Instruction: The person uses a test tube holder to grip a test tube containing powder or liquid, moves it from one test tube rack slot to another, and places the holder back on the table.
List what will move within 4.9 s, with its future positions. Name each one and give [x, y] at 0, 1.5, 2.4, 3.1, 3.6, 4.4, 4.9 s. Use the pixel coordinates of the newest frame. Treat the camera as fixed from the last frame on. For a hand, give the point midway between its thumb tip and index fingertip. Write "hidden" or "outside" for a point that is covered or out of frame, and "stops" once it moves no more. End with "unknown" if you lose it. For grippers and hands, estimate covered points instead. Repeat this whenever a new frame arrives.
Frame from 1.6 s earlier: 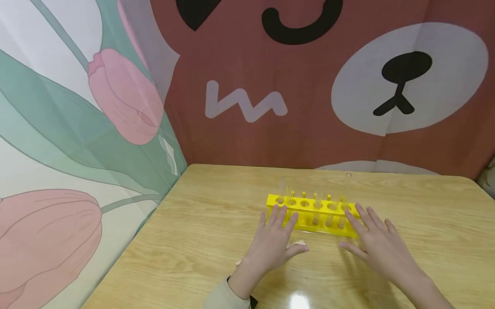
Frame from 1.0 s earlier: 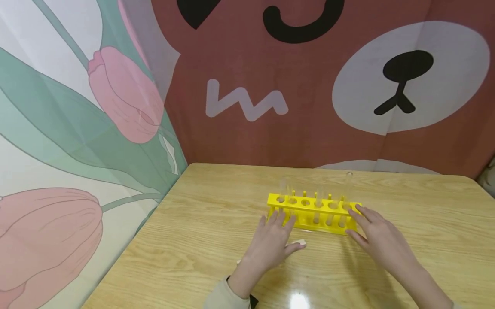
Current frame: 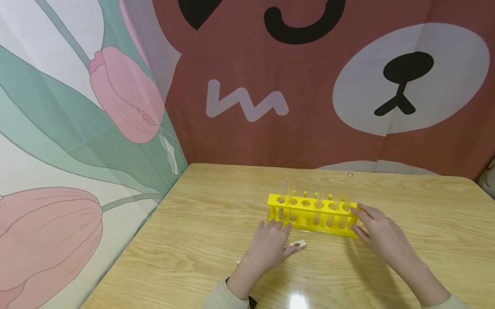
left hand: [297, 237] [295, 246] [295, 246] [291, 249] [287, 253] [283, 256] [283, 256]

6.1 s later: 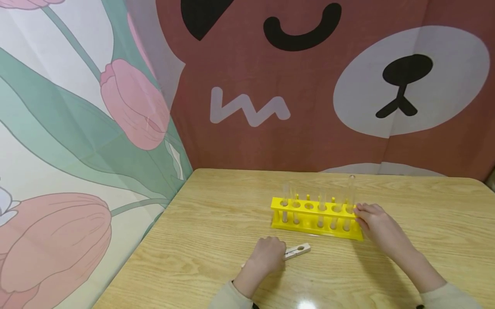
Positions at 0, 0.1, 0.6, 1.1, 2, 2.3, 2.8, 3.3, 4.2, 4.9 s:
wooden test tube holder: [290, 252] [290, 252] [290, 253] [290, 253] [290, 252] [289, 252] [289, 251] [290, 251] [289, 245] [288, 238]
left hand: [282, 262] [282, 263] [282, 263] [282, 261] [282, 258] [280, 255] [280, 254] [280, 253] [279, 250] [281, 244]

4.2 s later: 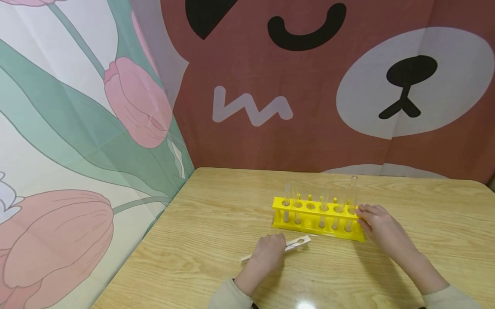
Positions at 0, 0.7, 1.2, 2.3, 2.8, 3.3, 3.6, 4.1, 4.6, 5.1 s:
wooden test tube holder: [290, 245] [289, 238] [290, 234] [289, 230] [288, 229] [289, 229] [289, 226] [289, 223] [287, 223] [285, 221]
left hand: [280, 249] [283, 244] [283, 240] [285, 235] [285, 235] [285, 236] [285, 234] [287, 232] [285, 230] [283, 230]

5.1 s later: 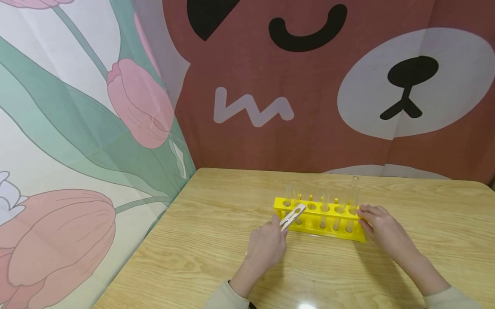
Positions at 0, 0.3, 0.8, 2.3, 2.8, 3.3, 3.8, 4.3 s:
left hand: [284, 230] [283, 229] [281, 229] [278, 227] [278, 227] [278, 225] stops

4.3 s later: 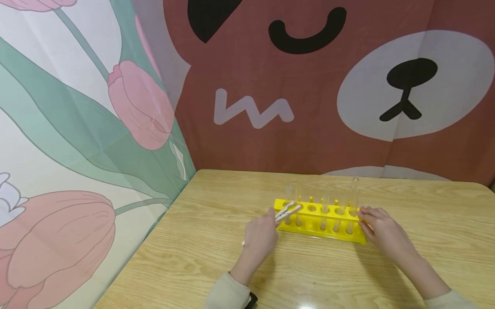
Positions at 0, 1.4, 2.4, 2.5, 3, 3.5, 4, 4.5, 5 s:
wooden test tube holder: [282, 215] [284, 213] [285, 211] [286, 211] [285, 210] stops
left hand: [277, 224] [280, 220] [281, 217] [281, 217] [282, 216] [283, 214] [283, 213] [284, 211] [285, 209]

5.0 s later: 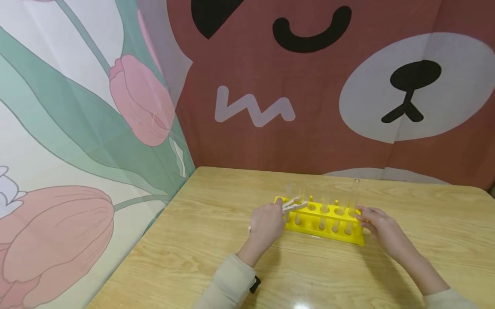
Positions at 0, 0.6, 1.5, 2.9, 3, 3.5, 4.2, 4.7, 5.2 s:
clear glass test tube: [299, 203] [299, 203] [299, 205] [300, 199] [300, 198] [299, 197] stops

